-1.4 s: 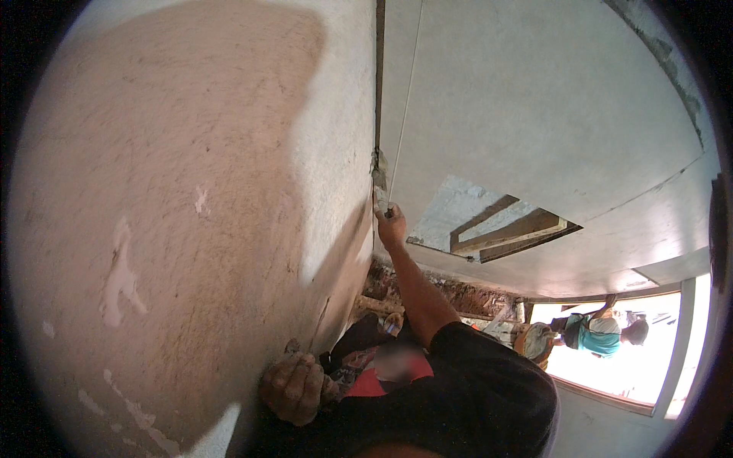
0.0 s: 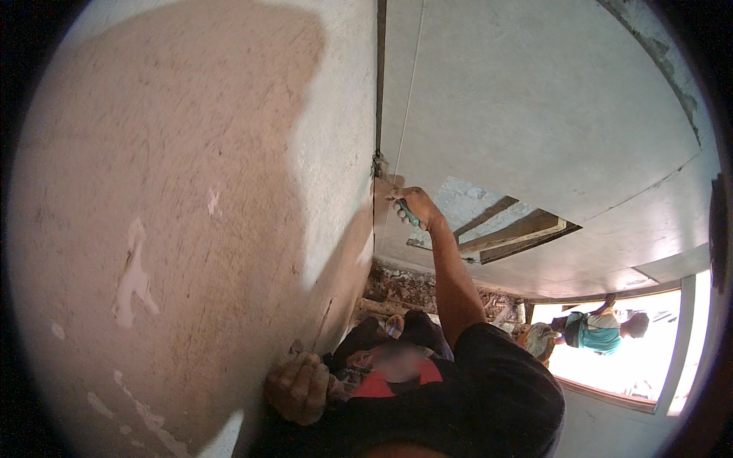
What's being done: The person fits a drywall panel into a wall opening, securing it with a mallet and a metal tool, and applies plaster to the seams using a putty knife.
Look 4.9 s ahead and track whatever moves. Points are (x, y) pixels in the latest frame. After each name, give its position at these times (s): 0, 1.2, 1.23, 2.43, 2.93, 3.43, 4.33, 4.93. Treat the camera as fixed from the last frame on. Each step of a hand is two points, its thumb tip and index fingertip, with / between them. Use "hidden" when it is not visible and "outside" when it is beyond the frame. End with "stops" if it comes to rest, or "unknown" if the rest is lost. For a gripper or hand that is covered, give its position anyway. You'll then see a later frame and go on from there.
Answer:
metal putty knife: (395, 195) (374, 191) (375, 191) (371, 188) (390, 195) (385, 176) (396, 194) (461, 269)
left hand: (339, 381)/(321, 367) (333, 380)/(320, 364) (329, 381)/(319, 366) (340, 381)/(322, 366) (330, 379)/(318, 364) (336, 375)/(319, 363) (355, 358)/(339, 336) (387, 186)/(381, 183)
right hand: (395, 192)/(389, 200) (372, 200)/(369, 206) (370, 201)/(368, 207) (362, 198)/(361, 209) (388, 213)/(397, 210) (382, 193)/(389, 189) (395, 212)/(402, 204) (460, 283)/(466, 277)

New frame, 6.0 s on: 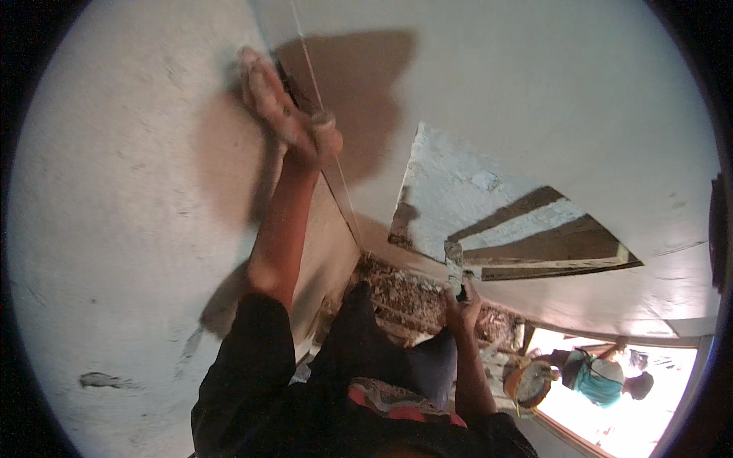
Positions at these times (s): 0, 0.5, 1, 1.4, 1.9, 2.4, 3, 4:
metal putty knife: (455, 269) (450, 254) (460, 262) (463, 263) (466, 263) (455, 236) (405, 154) (402, 142)
left hand: (334, 107)/(266, 61) (306, 85)/(257, 46) (315, 59)/(267, 24) (332, 60)/(270, 30) (340, 92)/(289, 51) (383, 94)/(350, 60) (365, 106)/(316, 57) (367, 103)/(317, 56)
right hand: (447, 286)/(455, 280) (443, 266)/(446, 261) (451, 274)/(454, 270) (453, 276)/(456, 271) (456, 278)/(458, 275) (454, 253)/(450, 244) (400, 174)/(409, 146) (405, 166)/(400, 145)

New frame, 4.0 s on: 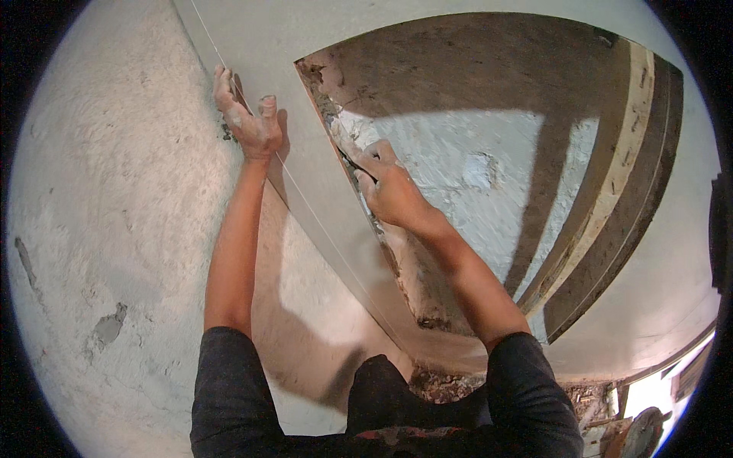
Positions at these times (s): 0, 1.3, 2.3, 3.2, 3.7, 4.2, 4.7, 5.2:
metal putty knife: (347, 147) (344, 144) (343, 142) (459, 227) (468, 244) (485, 277) (491, 298) (483, 295)
left hand: (271, 93)/(228, 70) (265, 92)/(229, 71) (264, 91)/(229, 72) (258, 81)/(213, 67) (254, 83)/(213, 70) (300, 173)/(266, 155) (307, 168)/(271, 149) (306, 173)/(271, 150)
right hand: (363, 176)/(348, 151) (372, 175)/(347, 149) (362, 172)/(345, 144) (462, 259)/(463, 225) (471, 278)/(474, 246) (488, 303)/(490, 271) (491, 317)/(494, 289) (485, 316)/(488, 291)

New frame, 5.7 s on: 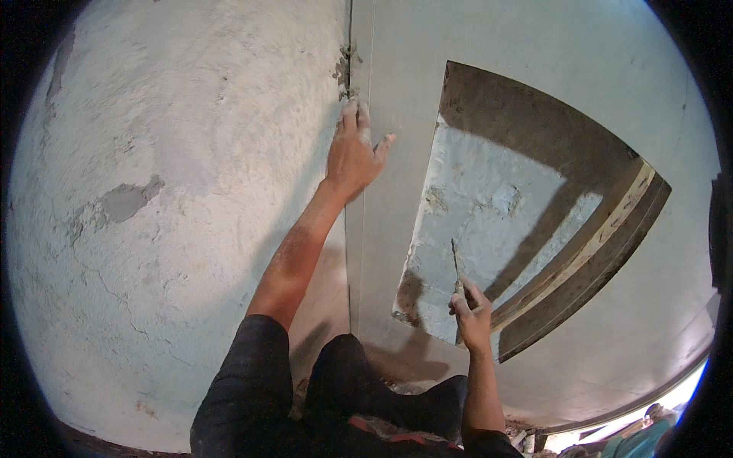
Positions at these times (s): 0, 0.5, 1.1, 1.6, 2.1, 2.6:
metal putty knife: (458, 281) (434, 124) (332, 62) (344, 61) (360, 58) (357, 68)
left hand: (390, 139)/(361, 104) (395, 150)/(363, 103) (401, 154)/(362, 101) (400, 157)/(365, 105) (399, 152)/(361, 102) (398, 150)/(360, 101)
right hand: (457, 296)/(458, 281) (409, 147)/(408, 128) (346, 74)/(331, 56) (352, 75)/(341, 56) (361, 76)/(348, 55) (360, 84)/(337, 63)

